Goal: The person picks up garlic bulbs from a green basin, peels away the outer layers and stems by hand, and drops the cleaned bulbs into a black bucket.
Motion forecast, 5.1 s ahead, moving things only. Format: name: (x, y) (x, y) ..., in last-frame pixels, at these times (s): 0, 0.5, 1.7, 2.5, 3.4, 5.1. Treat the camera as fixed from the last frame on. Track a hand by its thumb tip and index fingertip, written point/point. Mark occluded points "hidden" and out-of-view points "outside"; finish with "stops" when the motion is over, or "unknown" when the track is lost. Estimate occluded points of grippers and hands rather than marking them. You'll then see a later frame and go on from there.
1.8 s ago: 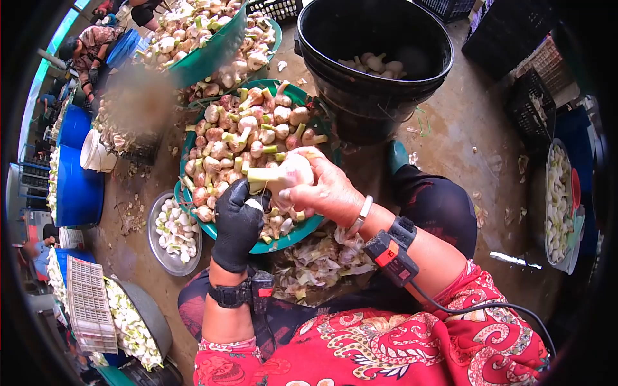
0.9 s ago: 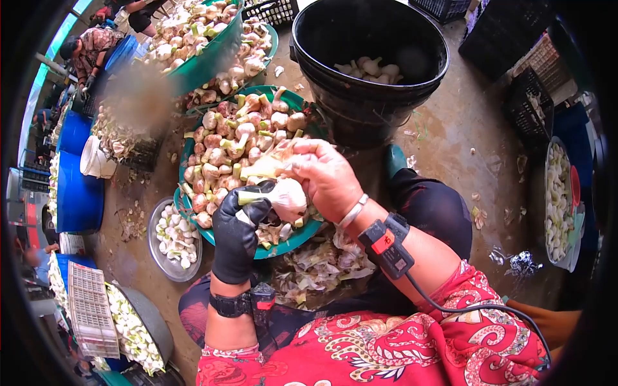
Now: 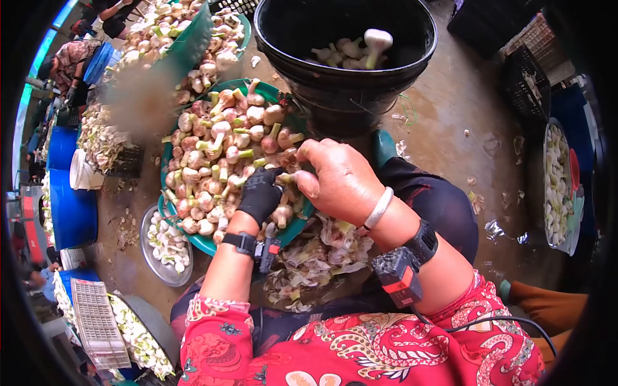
garlic bulb: hidden hidden (238, 200) (255, 222) (225, 212) (224, 150)
left hand: (280, 186)/(282, 170) (247, 176)/(247, 167) (213, 205)/(225, 197) (226, 233)/(230, 214) (200, 212)/(203, 203) (199, 164)/(208, 152)
right hand: (303, 177)/(306, 162) (295, 165)/(298, 152) (235, 225)/(235, 175) (249, 197)/(237, 212) (293, 240)/(287, 234) (300, 179)/(306, 199)

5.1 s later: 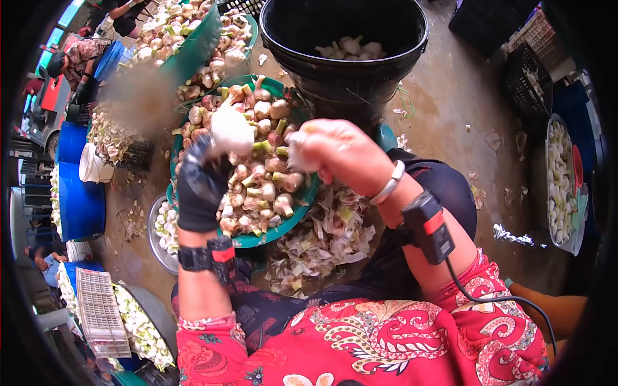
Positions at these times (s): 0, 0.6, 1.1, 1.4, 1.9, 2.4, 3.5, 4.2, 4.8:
garlic bulb: hidden (297, 184) (253, 171) (239, 167) (244, 176) (244, 165) (252, 172) (235, 180) (245, 170)
left hand: (208, 141)/(217, 130) (299, 193)/(292, 178) (234, 181)/(244, 178) (220, 180)/(225, 174) (220, 187)/(224, 170) (232, 189)/(237, 180) (220, 197)/(220, 174) (212, 188)/(221, 183) (226, 185)/(232, 181)
right hand: (294, 148)/(300, 168) (305, 214)/(302, 210) (257, 196)/(244, 147) (233, 194)/(236, 150) (244, 172)/(240, 152) (241, 172)/(236, 145) (262, 183)/(237, 167) (259, 139)/(253, 138) (288, 202)/(298, 171)

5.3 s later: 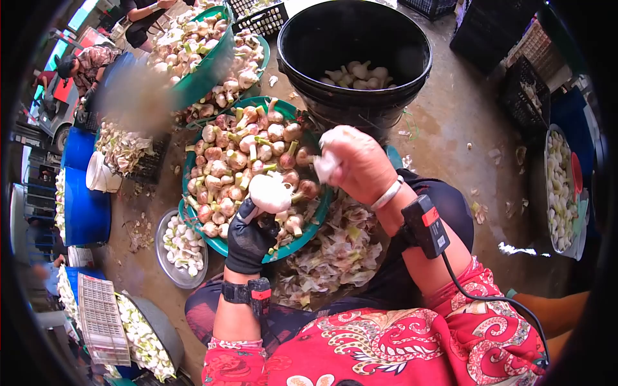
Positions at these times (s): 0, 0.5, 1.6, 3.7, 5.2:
garlic bulb: (269, 193) (298, 60) hidden hidden hidden
garlic bulb: hidden hidden hidden (255, 189) (216, 230)
left hand: (267, 210)/(267, 196) (239, 118)/(257, 98) (288, 216)/(283, 215) (249, 222)/(247, 200) (211, 237)/(226, 215)
right hand: (323, 143)/(327, 150) (331, 217)/(325, 218) (304, 168)/(304, 164) (276, 178)/(275, 184) (298, 171)/(305, 172)

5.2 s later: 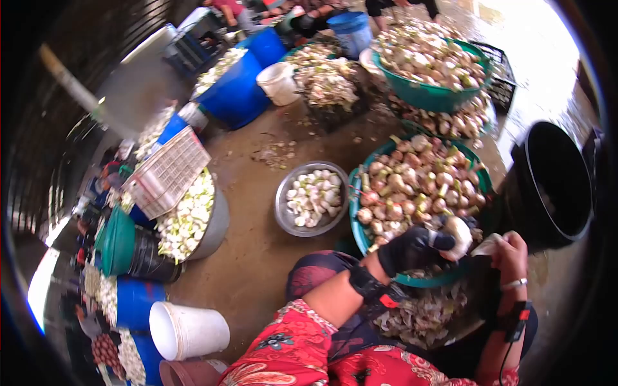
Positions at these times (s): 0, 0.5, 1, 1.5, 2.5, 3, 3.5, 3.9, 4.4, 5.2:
garlic bulb: (455, 237) (474, 239) (470, 245) (473, 243) (472, 250) (472, 258) (557, 181) hidden hidden hidden
garlic bulb: hidden hidden hidden hidden hidden hidden hidden (461, 238) (492, 240) (484, 233)
left hand: (452, 240)/(467, 233) (472, 242)/(481, 233) (473, 260)/(475, 238) (474, 259)/(475, 251) (479, 258)/(485, 239) (471, 247)/(479, 239) (474, 247)/(474, 242) (453, 246)/(454, 241) (441, 247)/(444, 242) (464, 232)/(471, 221)
right hand: (494, 240)/(497, 244) (481, 246)/(485, 240) (480, 248)/(483, 246) (477, 252)/(482, 248) (487, 238)/(485, 245) (519, 232)/(519, 234) (491, 278)/(488, 273) (493, 252)/(500, 233) (488, 247)/(491, 226) (492, 232)/(484, 225)

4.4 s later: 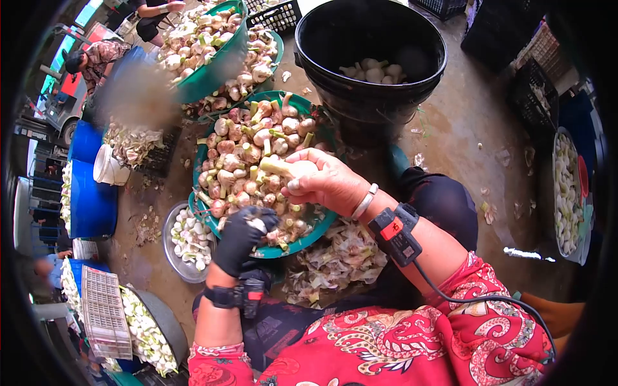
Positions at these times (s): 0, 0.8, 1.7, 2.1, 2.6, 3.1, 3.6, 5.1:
garlic bulb: (299, 174) (282, 177) (288, 200) (284, 192) (290, 209) (285, 184) (264, 197) (287, 184)
left hand: (265, 217)/(266, 209) (260, 194)/(260, 178) (269, 205)/(269, 198) (272, 202)/(271, 182) (262, 204)/(262, 184) (273, 206)/(263, 176) (254, 208)/(261, 197) (274, 194)/(272, 182)
right hand: (295, 187)/(292, 160) (284, 172)/(277, 168) (289, 175)/(280, 187) (280, 177)/(275, 174) (285, 199)/(279, 208) (285, 203)/(281, 150) (286, 198)/(287, 194) (322, 178)/(323, 175)

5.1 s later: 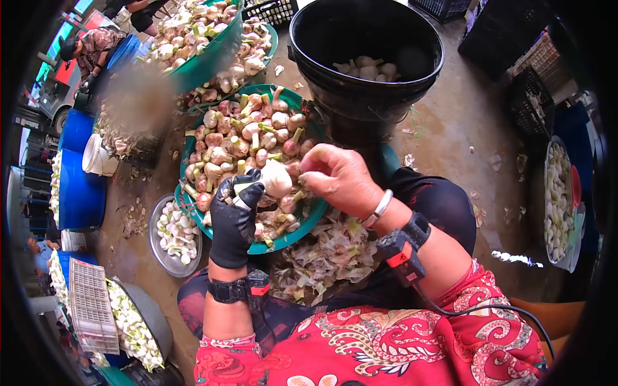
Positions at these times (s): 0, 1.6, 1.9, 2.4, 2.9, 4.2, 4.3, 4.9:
garlic bulb: (273, 179) (321, 29) hidden hidden hidden hidden hidden hidden
garlic bulb: hidden hidden hidden (275, 185) (264, 187) (278, 173) (270, 184) (249, 183)
left hand: (259, 190)/(258, 178) (294, 129)/(297, 108) (299, 203)/(296, 190) (256, 192)/(265, 190) (244, 201)/(250, 188) (234, 197)/(235, 175) (244, 198)/(246, 179) (239, 201)/(237, 185)
right hand: (309, 175)/(311, 172) (343, 227)/(334, 222) (333, 179)/(325, 175) (274, 206)/(269, 160) (264, 209)/(255, 165) (276, 174)/(265, 169) (263, 202)/(264, 169) (324, 165)/(319, 166)

